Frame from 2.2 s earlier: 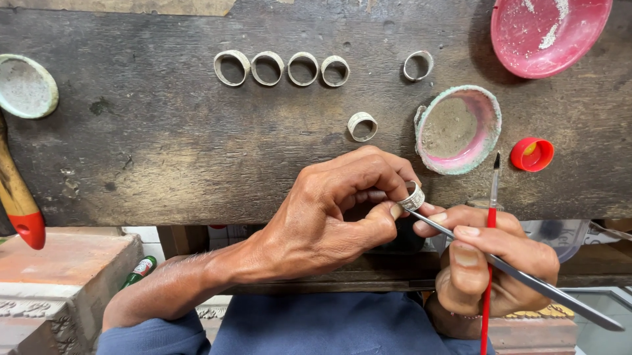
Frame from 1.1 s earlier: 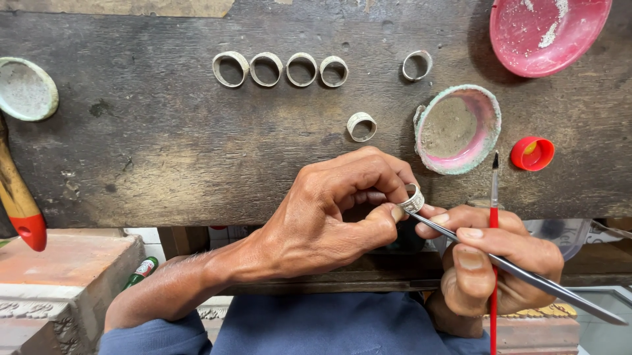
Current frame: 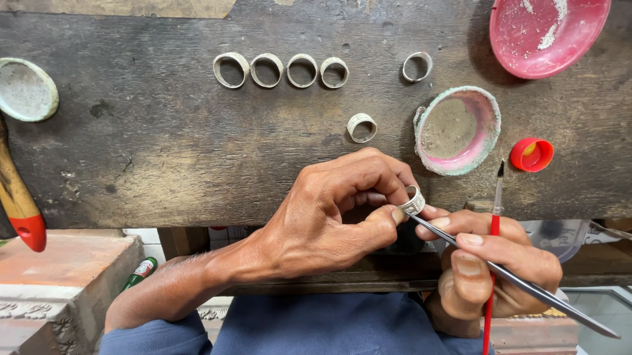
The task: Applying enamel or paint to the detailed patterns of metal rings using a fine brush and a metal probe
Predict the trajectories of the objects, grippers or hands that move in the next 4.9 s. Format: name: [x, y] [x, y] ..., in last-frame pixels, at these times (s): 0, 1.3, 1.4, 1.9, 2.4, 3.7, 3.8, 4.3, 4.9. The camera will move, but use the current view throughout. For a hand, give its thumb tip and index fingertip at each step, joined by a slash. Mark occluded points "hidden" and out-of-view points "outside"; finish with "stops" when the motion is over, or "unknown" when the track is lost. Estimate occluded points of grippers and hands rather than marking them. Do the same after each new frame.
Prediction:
right hand: [463, 250]/[460, 243] [480, 251]/[485, 238] [481, 253]/[488, 238] [481, 250]/[485, 240] [472, 247]/[471, 242] [444, 277]/[461, 245] [449, 269]/[460, 246] [453, 267]/[456, 238] [439, 270]/[458, 242]

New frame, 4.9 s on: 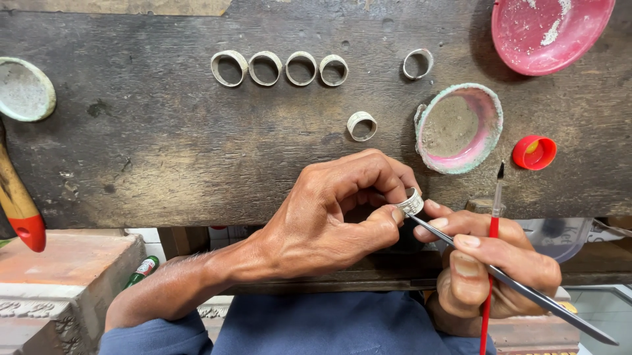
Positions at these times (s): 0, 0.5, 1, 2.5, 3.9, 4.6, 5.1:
long metal tweezers: [512, 281] [513, 281] [513, 281] [524, 276] [532, 271] stops
fine red paintbrush: [491, 256] [492, 258] [492, 258] [505, 258] [517, 260] [510, 260] [508, 258]
left hand: [399, 213]/[396, 216] [398, 212]/[396, 216] [397, 213]/[395, 218] [400, 215]/[401, 218] [409, 212]/[416, 197] [404, 208]/[414, 193] [404, 206]/[415, 191]
right hand: [441, 268]/[460, 241] [462, 282]/[465, 246] [454, 281]/[462, 245] [483, 249]/[484, 241] [492, 244]/[506, 232] [490, 244]/[500, 235] [488, 245]/[497, 235]

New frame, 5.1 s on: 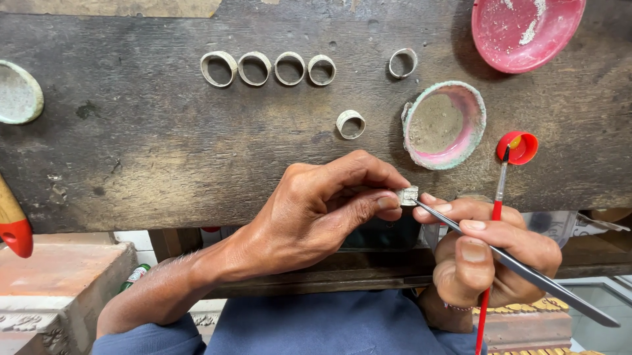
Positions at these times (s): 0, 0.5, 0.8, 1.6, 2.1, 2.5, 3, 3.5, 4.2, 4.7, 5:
patterned silver ring: [408, 196] [407, 195] [408, 195] [412, 193] [409, 184] [408, 182] [405, 185] [403, 184] stops
long metal tweezers: [513, 263] [512, 264] [512, 264] [506, 271] [481, 274] [474, 274] [473, 277] [472, 276] [463, 275] stops
fine red paintbrush: [492, 248] [490, 246] [491, 247] [497, 255] [483, 257] [472, 258] [470, 260] [467, 259] [461, 256] stops
left hand: [391, 201]/[401, 187] [392, 201]/[400, 186] [393, 200]/[402, 188] [397, 209]/[403, 195] [395, 204]/[399, 195] [397, 204]/[404, 196] [399, 211]/[396, 198] [400, 209]/[395, 199] [398, 206]/[391, 198] stops
right hand: [472, 237]/[481, 227] [469, 237]/[474, 225] [472, 240]/[476, 228] [478, 253]/[488, 239] [460, 256]/[469, 239] [447, 250]/[456, 234] [447, 259]/[454, 237] [441, 260]/[451, 237] [433, 252]/[448, 240] [431, 248]/[446, 240] [432, 247]/[447, 241]

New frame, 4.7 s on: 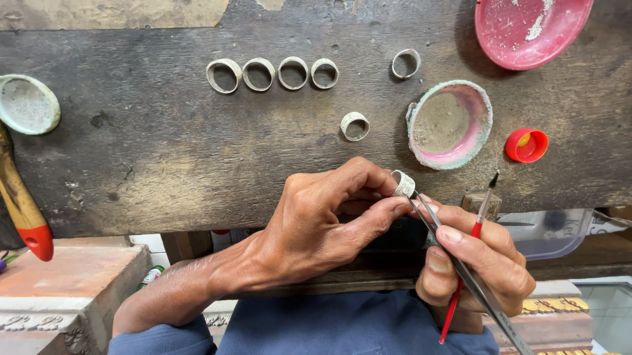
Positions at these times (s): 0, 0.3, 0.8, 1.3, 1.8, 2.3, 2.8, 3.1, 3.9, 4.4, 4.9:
patterned silver ring: [403, 183] [403, 184] [403, 184] [403, 180] [403, 181] [404, 181] [391, 189] [380, 175] stops
long metal tweezers: [467, 273] [466, 273] [471, 278] [500, 273] [499, 272] [509, 268] [542, 269] [529, 271] [468, 270] [427, 276] [415, 271]
fine red paintbrush: [468, 256] [468, 256] [472, 260] [497, 261] [487, 259] [493, 260] [519, 266] [508, 266] [480, 267] [439, 268] [431, 267]
tiny silver ornament piece: hidden hidden hidden hidden hidden hidden [419, 190] [415, 187] [408, 181] [395, 178] [391, 178]
left hand: [403, 207]/[394, 196] [402, 207]/[394, 198] [402, 209]/[395, 199] [402, 209]/[391, 200] [402, 208]/[390, 200] [402, 208]/[391, 202] [391, 208]/[386, 203] [377, 191]/[371, 190] [389, 208]/[384, 191] [384, 203]/[390, 188] [384, 192]/[385, 186]
right hand: [437, 248]/[453, 241] [438, 247]/[453, 241] [444, 253]/[459, 241] [476, 262]/[474, 232] [465, 250]/[461, 230] [473, 242]/[464, 221] [487, 232]/[475, 215] [480, 232]/[466, 215] [449, 239]/[445, 232] [409, 243]/[407, 237] [392, 234]/[399, 236]

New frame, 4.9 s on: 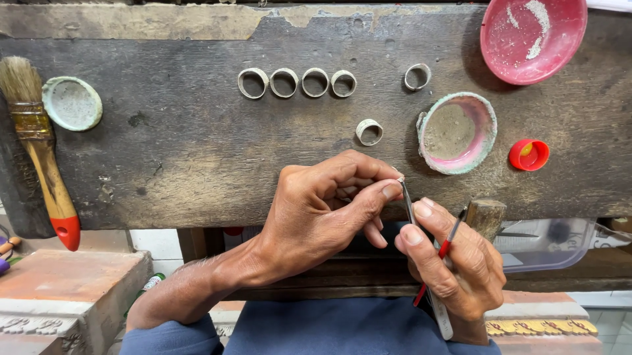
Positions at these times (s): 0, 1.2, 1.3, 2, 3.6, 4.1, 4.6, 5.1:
long metal tweezers: [426, 258] [510, 270] [545, 266] [594, 154] [583, 153] stops
fine red paintbrush: [439, 257] [511, 265] [547, 264] [607, 182] [543, 160] stops
dark metal cutting pliers: hidden hidden hidden hidden hidden [486, 229] [475, 226] [473, 224]
tiny silver ornament piece: [401, 178] [421, 198] [421, 199] [420, 194] [426, 205] stops
left hand: [396, 190]/[397, 185] [393, 207]/[411, 197] [391, 205]/[410, 198] [395, 209]/[408, 193] [397, 215]/[416, 201] [405, 212]/[418, 201] stops
right hand: [401, 234]/[408, 233] [504, 296]/[509, 237] [542, 264]/[549, 230] [624, 153]/[580, 130] unknown

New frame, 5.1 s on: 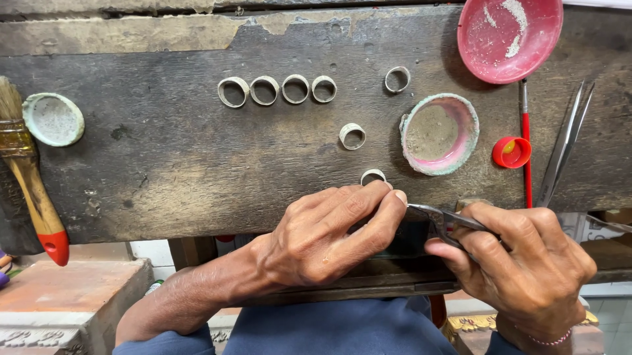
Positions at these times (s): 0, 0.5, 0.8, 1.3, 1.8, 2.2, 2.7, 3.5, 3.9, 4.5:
dark metal cutting pliers: [461, 223] [454, 223] [453, 221] [451, 216] stops
tiny silver ornament piece: [408, 205] [406, 202] [406, 201] [405, 195] stops
left hand: [389, 215]/[401, 202] [378, 221]/[399, 199] [379, 221]/[397, 200] [382, 221]/[397, 199] [387, 217]/[396, 196] [388, 215]/[399, 195] [387, 211]/[396, 191] [392, 199]/[392, 187] stops
right hand: [430, 243]/[462, 230] [425, 237]/[456, 234] [425, 232]/[453, 229] [423, 225]/[451, 223] [420, 220]/[454, 223] [421, 220]/[453, 225] [423, 222]/[450, 220] stops

